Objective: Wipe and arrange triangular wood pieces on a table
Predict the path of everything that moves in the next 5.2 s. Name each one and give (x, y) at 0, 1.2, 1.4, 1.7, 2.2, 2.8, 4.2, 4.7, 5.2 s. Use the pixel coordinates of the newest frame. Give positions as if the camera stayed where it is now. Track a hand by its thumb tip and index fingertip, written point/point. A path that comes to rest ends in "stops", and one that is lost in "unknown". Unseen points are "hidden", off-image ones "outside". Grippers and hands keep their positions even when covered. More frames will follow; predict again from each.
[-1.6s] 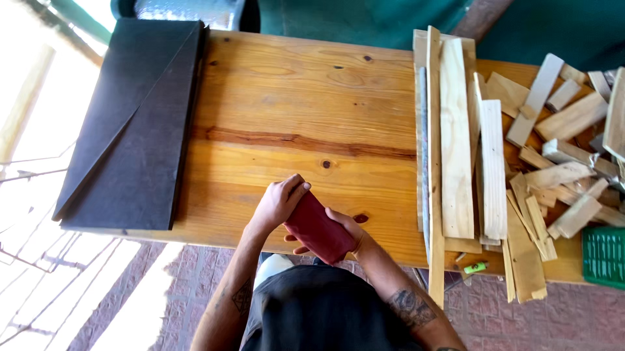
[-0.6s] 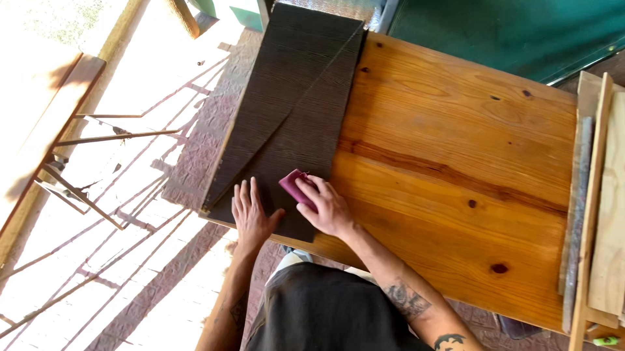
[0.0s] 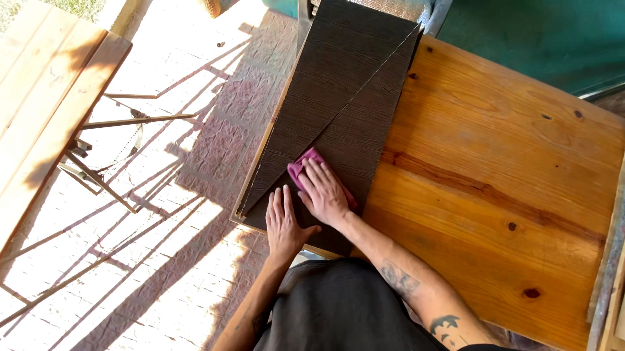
magenta cloth: (316, 175) (358, 165) (340, 150) (346, 193) (339, 164) (353, 131) (402, 61) (425, 40) (382, 117)
left hand: (322, 232)/(285, 187) (321, 235)/(305, 187) (321, 234)/(302, 185) (321, 234)/(299, 184) (349, 210)/(317, 172) (359, 210)/(333, 158) stops
right hand: (296, 193)/(299, 173) (349, 176)/(345, 167) (328, 164)/(324, 153) (336, 208)/(330, 200) (327, 180)/(322, 170) (342, 143)/(336, 136) (394, 69)/(390, 58) (418, 46)/(413, 37) (375, 129)/(365, 122)

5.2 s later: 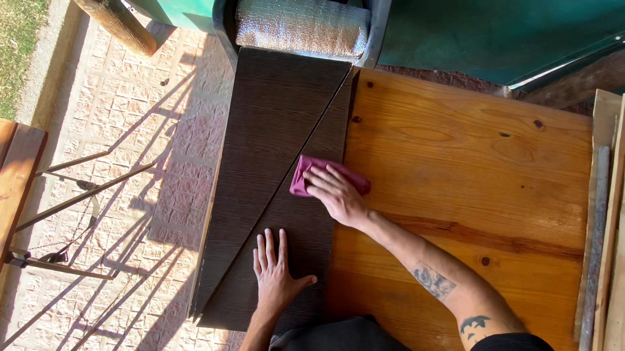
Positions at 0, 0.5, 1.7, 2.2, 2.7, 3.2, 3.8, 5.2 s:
magenta cloth: (324, 178) (329, 138) (299, 289) (265, 280) (277, 274) (294, 301) (419, 306) outside
left hand: (317, 279)/(280, 232) (317, 280)/(281, 233) (253, 298)/(238, 276) (252, 316)/(241, 292) (246, 307)/(241, 286) (259, 310)/(261, 291) (364, 318)/(366, 299) (490, 341)/(490, 322)
right hand: (319, 192)/(307, 188) (329, 149)/(312, 139) (287, 316)/(277, 308) (248, 311)/(238, 300) (263, 299)/(257, 287) (282, 326)/(271, 316) (410, 315)/(407, 303) outside/(564, 337)

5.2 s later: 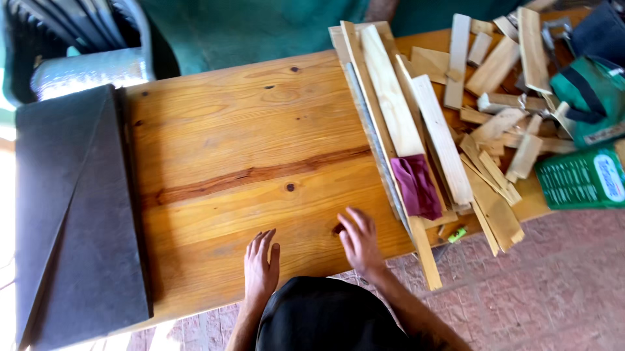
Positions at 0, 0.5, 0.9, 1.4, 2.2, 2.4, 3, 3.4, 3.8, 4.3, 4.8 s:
dark brown triangular wood panel: (98, 249) (98, 249) (98, 249) (98, 249) (117, 253) (132, 243) (240, 224) (311, 212) (327, 206) (333, 201) (336, 200)
left hand: (276, 245)/(274, 230) (195, 264)/(187, 248) (70, 288)/(57, 275) (68, 253)/(57, 238) (101, 238)/(93, 234) (99, 234)/(94, 227) (207, 215)/(210, 199) (279, 202)/(278, 188) (299, 194)/(296, 182) (309, 189)/(302, 180) (314, 196)/(307, 180)
right hand: (342, 231)/(340, 215) (235, 245)/(222, 231) (126, 254)/(113, 240) (124, 233)/(149, 211) (138, 235)/(158, 222) (152, 224)/(167, 207) (272, 207)/(278, 195) (335, 195)/(343, 184) (348, 188)/(357, 178) (356, 184)/(361, 174) (353, 192)/(366, 173)

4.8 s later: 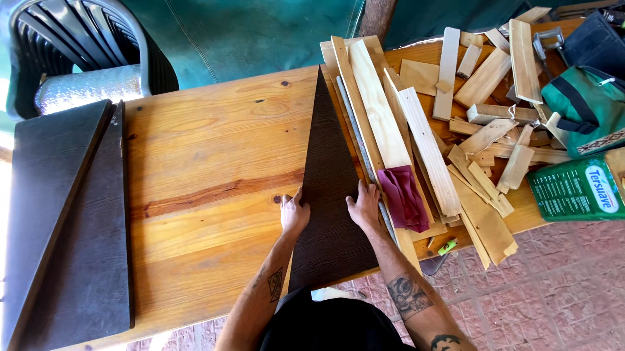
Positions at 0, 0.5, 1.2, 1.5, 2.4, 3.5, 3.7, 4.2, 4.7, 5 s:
magenta cloth: (403, 198) (403, 198) (403, 198) (400, 190) (380, 189) (1, 272) (3, 255) (12, 225) (32, 220) (40, 177)
dark brown triangular wood panel: (329, 208) (330, 207) (335, 195) stops
left hand: (306, 204)/(299, 187) (309, 200)/(301, 185) (316, 239)/(313, 217) (304, 245)/(300, 223) (275, 249)/(270, 229) outside (0, 275)/outside (34, 263)/outside (42, 261)/outside (37, 258)/(10, 237)
right hand: (347, 199)/(360, 180) (348, 197)/(361, 178) (354, 238)/(345, 223) (385, 200)/(391, 185) (376, 202)/(378, 188) (8, 286)/outside (15, 266)/outside (8, 236)/outside (30, 224)/(19, 230) (43, 186)/(29, 183)

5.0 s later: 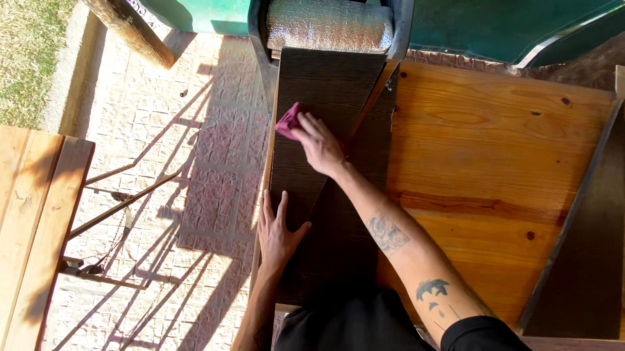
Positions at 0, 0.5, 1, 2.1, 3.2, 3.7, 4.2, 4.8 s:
magenta cloth: (297, 126) (316, 126) (289, 144) (323, 68) (293, 88) (341, 48) (326, 87) (294, 155)
left hand: (311, 224)/(286, 191) (309, 219)/(286, 193) (321, 202)/(289, 170) (317, 166)/(299, 143) (315, 151)/(298, 129) (315, 150)/(300, 127) (313, 160)/(298, 137) (312, 214)/(289, 182)
right hand: (302, 139)/(291, 132) (323, 137)/(314, 134) (299, 159)/(285, 152) (329, 85)/(321, 72) (300, 102)/(288, 97) (343, 59)/(333, 50) (336, 102)/(327, 98) (305, 170)/(288, 163)

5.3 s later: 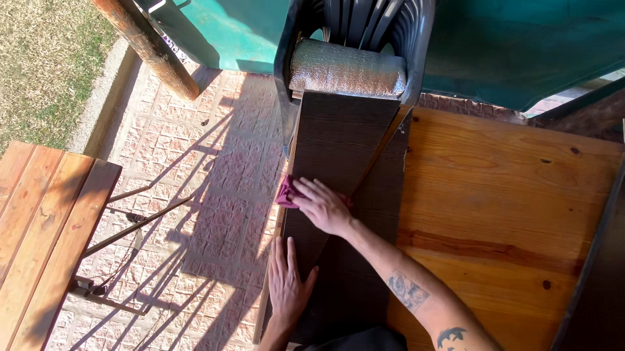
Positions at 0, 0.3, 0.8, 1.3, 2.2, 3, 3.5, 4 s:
magenta cloth: (296, 194) (312, 234) (295, 282) (293, 299) (316, 341) outside outside outside
left hand: (316, 266)/(289, 239) (314, 273)/(281, 249) (309, 281)/(271, 258) (304, 294)/(267, 270) (309, 314)/(274, 283) (479, 332)/(478, 300) outside outside
right hand: (301, 208)/(289, 198) (328, 234)/(309, 227) (305, 268)/(283, 267) (304, 271)/(283, 270) (313, 298)/(298, 295) (525, 336)/(517, 322) outside outside

